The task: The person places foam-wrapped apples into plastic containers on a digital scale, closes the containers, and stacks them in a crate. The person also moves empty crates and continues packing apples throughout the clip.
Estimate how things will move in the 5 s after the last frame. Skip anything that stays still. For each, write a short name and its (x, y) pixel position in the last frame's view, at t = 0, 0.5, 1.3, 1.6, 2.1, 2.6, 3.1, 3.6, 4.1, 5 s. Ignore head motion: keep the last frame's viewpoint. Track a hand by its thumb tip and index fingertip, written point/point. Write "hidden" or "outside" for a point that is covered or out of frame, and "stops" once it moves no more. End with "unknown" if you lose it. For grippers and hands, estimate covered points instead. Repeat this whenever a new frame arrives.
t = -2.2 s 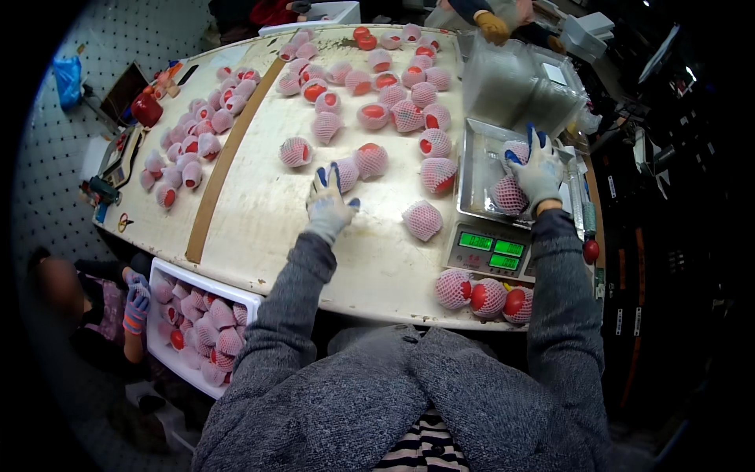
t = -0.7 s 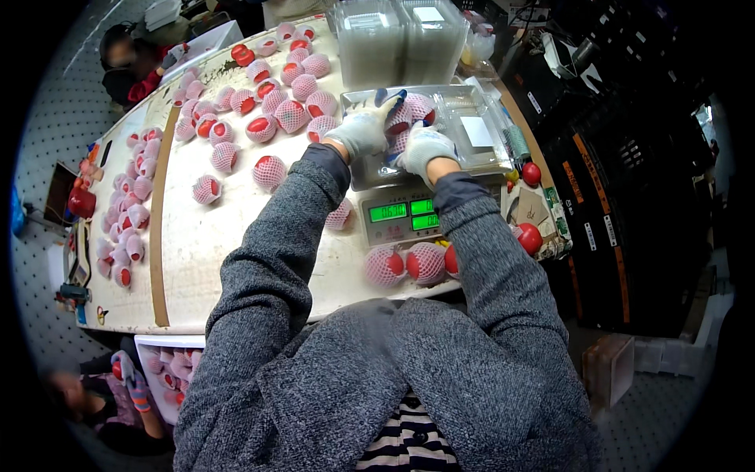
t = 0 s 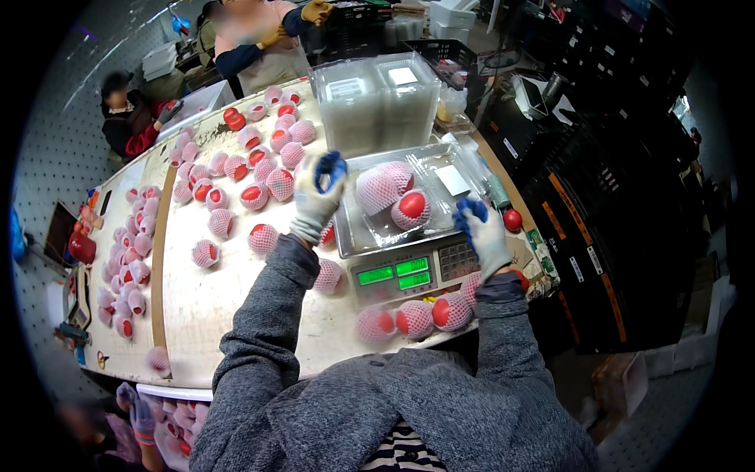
clear plastic clamshell container: (407, 196) (416, 191) (400, 195) (414, 204) (659, 214) (649, 228) hidden hidden hidden hidden
clear plastic clamshell container: hidden hidden hidden hidden hidden hidden hidden hidden (369, 90) (403, 200)
red apple in pink foam net: (158, 360) (158, 360) (158, 360) (158, 360) (158, 360) (158, 360) (158, 360) (158, 360) (158, 360) (241, 284)
left hand: (356, 182)/(347, 158) (337, 156)/(337, 161) (355, 194)/(355, 189) (360, 187)/(361, 184) (515, 286)/(527, 227) (505, 301)/(508, 268) (446, 313)/(449, 287) (331, 350)/(321, 352) (331, 352)/(322, 355) (281, 276)/(254, 255)
right hand: (458, 206)/(458, 204) (459, 207)/(449, 199) (408, 239)/(399, 245) (439, 248)/(424, 253) (658, 268)/(661, 250) (665, 227)/(665, 231) (643, 144)/(645, 130) (372, 88)/(371, 78) (390, 74)/(385, 73) (351, 321)/(334, 297)

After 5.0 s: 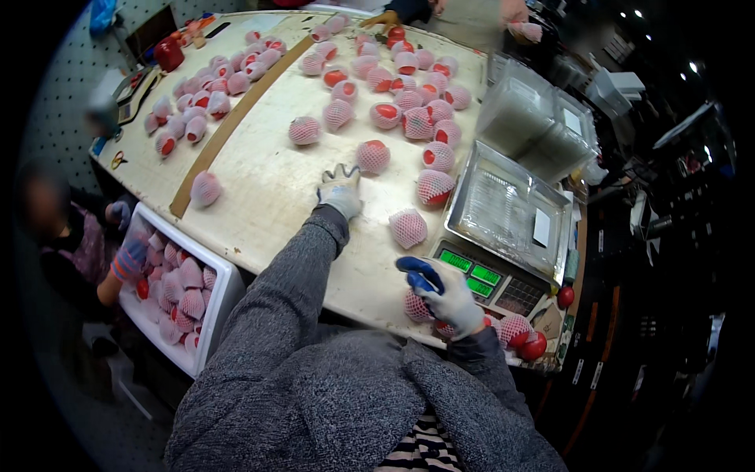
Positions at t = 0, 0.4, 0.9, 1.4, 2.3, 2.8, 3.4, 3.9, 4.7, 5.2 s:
clear plastic clamshell container: (514, 215) (514, 215) (514, 215) (514, 215) (514, 215) (517, 216) (493, 199) (501, 199) (605, 280) (648, 427)
red apple in pink foam net: (340, 183) (448, 210) (516, 203) (501, 221) (500, 220) (505, 221) (493, 214) (504, 217) hidden hidden
red apple in pink foam net: (205, 189) (205, 189) (278, 142) (506, 158) (512, 191) (512, 187) (503, 184) (511, 185) hidden hidden
red apple in pink foam net: (407, 228) (407, 228) (407, 228) (428, 207) (467, 168) (482, 192) (479, 192) (488, 194) hidden hidden
left hand: (364, 200)/(352, 164) (410, 210)/(421, 176) (285, 151)/(269, 127) (503, 174)/(492, 137) (474, 182)/(467, 150) (481, 131)/(469, 133) (464, 158)/(467, 158) (476, 150)/(472, 156) (573, 245)/(584, 237) (563, 326)/(582, 303)
right hand: (420, 286)/(418, 255) (446, 224)/(470, 193) (502, 214)/(532, 190) (489, 223)/(525, 207) (486, 228)/(521, 196) (544, 256)/(556, 260) (471, 220)/(454, 219) (487, 226)/(468, 231) (598, 336)/(599, 309) (648, 434)/(664, 436)

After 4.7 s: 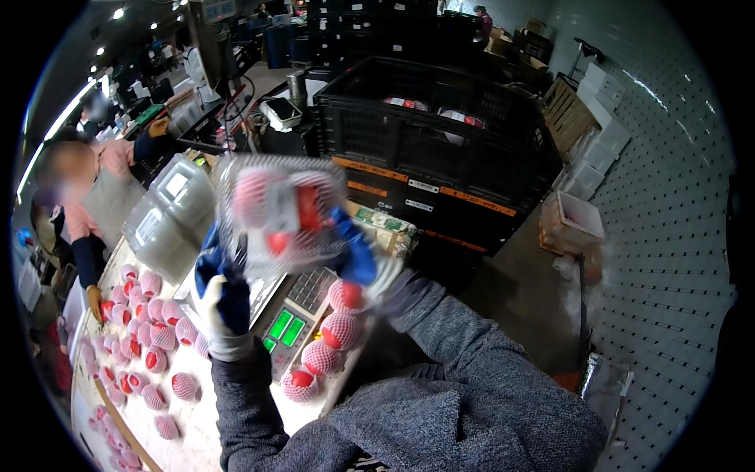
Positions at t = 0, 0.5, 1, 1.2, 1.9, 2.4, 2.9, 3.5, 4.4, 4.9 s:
clear plastic clamshell container: (281, 215) (510, 103) (492, 136) (493, 131) hidden hidden hidden hidden hidden hidden
clear plastic clamshell container: hidden hidden hidden hidden hidden hidden (167, 219) (245, 275) stops
red apple in pink foam net: (166, 426) (166, 426) (166, 426) (166, 426) (166, 426) (166, 426) (166, 426) (166, 426) (229, 389) (236, 403)
red apple in pink foam net: (155, 396) (155, 396) (155, 396) (155, 396) (155, 396) (155, 396) (155, 396) (155, 396) (154, 394) (195, 403)
left hand: (222, 274)/(219, 257) (327, 263)/(313, 233) (321, 295)/(307, 274) (327, 311)/(309, 287) (288, 432)/(284, 440) (294, 435)/(291, 443) (290, 433)/(289, 441) (211, 429)/(187, 435) (163, 389)/(145, 388) (138, 399)/(122, 403)
right hand: (343, 223)/(319, 214) (518, 102)/(529, 75) (504, 147)/(507, 145) (500, 113)/(497, 108) (167, 198)/(154, 194) (172, 213)/(175, 208) (188, 200)/(174, 200) (262, 375)/(235, 374) (199, 370)/(194, 388) (201, 387)/(204, 408)

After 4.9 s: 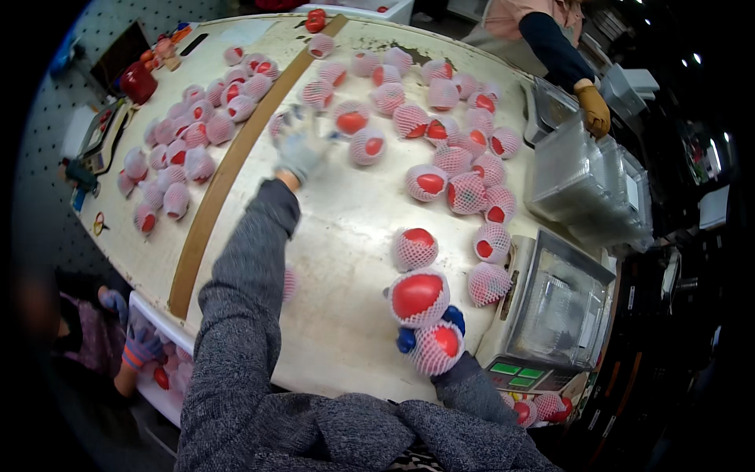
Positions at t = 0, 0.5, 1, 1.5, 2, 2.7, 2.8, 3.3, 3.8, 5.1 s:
red apple in pink foam net: (436, 347) (440, 355) (563, 319) (560, 330) (568, 316) (570, 324) (568, 323) (570, 310) (569, 320) hidden
red apple in pink foam net: (419, 296) (439, 291) (589, 282) (588, 307) (588, 307) (588, 307) (588, 307) (588, 307) (588, 307) hidden
red apple in pink foam net: (284, 125) (295, 146) (563, 296) (563, 308) (566, 300) (556, 302) (551, 303) (562, 291) (565, 302) hidden
left hand: (337, 143)/(313, 113) (292, 130)/(295, 127) (563, 301)/(561, 263) (545, 306)/(577, 258) (546, 313)/(582, 266) (533, 309)/(571, 278) (530, 311)/(567, 278) (546, 310)/(569, 263) (553, 319)/(577, 274) (558, 294)/(570, 287)
right hand: (448, 303)/(409, 300) (471, 310)/(430, 308) (576, 290)/(595, 269) (589, 327)/(604, 307) (555, 323)/(583, 299) (553, 332)/(583, 312) (554, 334)/(582, 312) (555, 325)/(584, 302) (583, 334)/(595, 327) (564, 360)/(552, 356)

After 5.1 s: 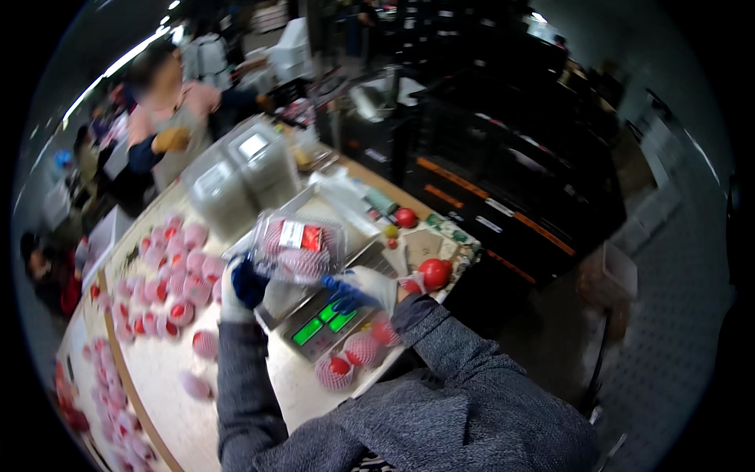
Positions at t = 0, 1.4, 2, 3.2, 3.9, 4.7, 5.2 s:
clear plastic clamshell container: (300, 248) (485, 127) hidden hidden hidden hidden hidden
clear plastic clamshell container: hidden hidden hidden (218, 147) (300, 250) stops
red apple in pink foam net: (195, 386) (195, 386) (195, 386) (195, 386) (187, 381) (224, 336) (271, 282)
red apple in pink foam net: (205, 343) (205, 343) (205, 343) (205, 343) (205, 343) (209, 336) (221, 301)
left hand: (258, 266)/(258, 254) (379, 317)/(365, 301) (277, 380)/(255, 372) (288, 388)/(260, 392) (205, 375)/(179, 373) (219, 334)/(198, 325) (203, 298)/(208, 284)
right hand: (334, 274)/(326, 284) (478, 139)/(480, 141) (308, 144)/(301, 133) (243, 142)/(239, 141) (262, 357)/(245, 326) (250, 310)/(252, 286) (286, 289)/(274, 246)

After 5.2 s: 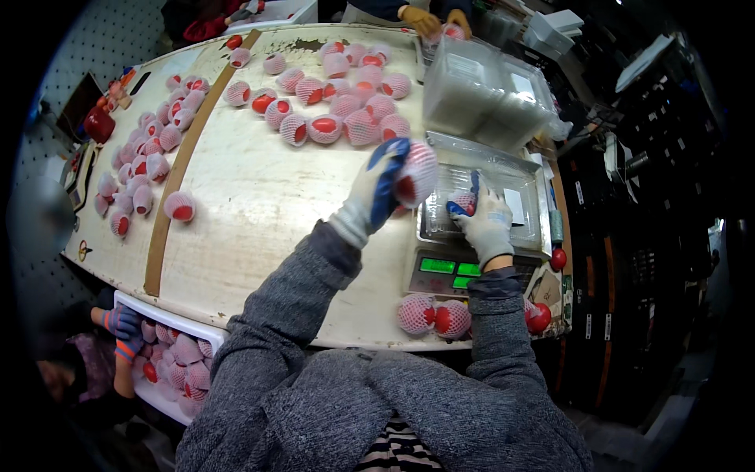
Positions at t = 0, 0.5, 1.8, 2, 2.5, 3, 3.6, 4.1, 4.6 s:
clear plastic clamshell container: (484, 195) (484, 195) (484, 195) (484, 195) (484, 195) (484, 195) (484, 195) (483, 197) (463, 189)
red apple in pink foam net: (465, 204) (478, 213) (473, 219) (478, 213) (468, 209) (472, 207) (477, 215) stops
red apple in pink foam net: (412, 172) (478, 171) (482, 176) (482, 176) (482, 176) (482, 176) (482, 176) (482, 176) (480, 166)
red apple in pink foam net: (294, 130) (294, 130) (359, 148) (460, 183) (448, 185) stops
left hand: (398, 152)/(407, 143) (489, 182)/(469, 153) (376, 163)/(346, 126) (460, 207)/(455, 155) (445, 215)/(459, 165) (442, 219)/(459, 170) (451, 216)/(459, 176) (409, 134)/(405, 128) (425, 152)/(429, 154)
right hand: (453, 214)/(479, 175) (467, 220)/(497, 178) (475, 224)/(500, 196) (472, 214)/(496, 190) (461, 209)/(488, 187) (463, 207)/(489, 184) (471, 229)/(489, 202) (546, 244)/(541, 236) (444, 225)/(420, 237)

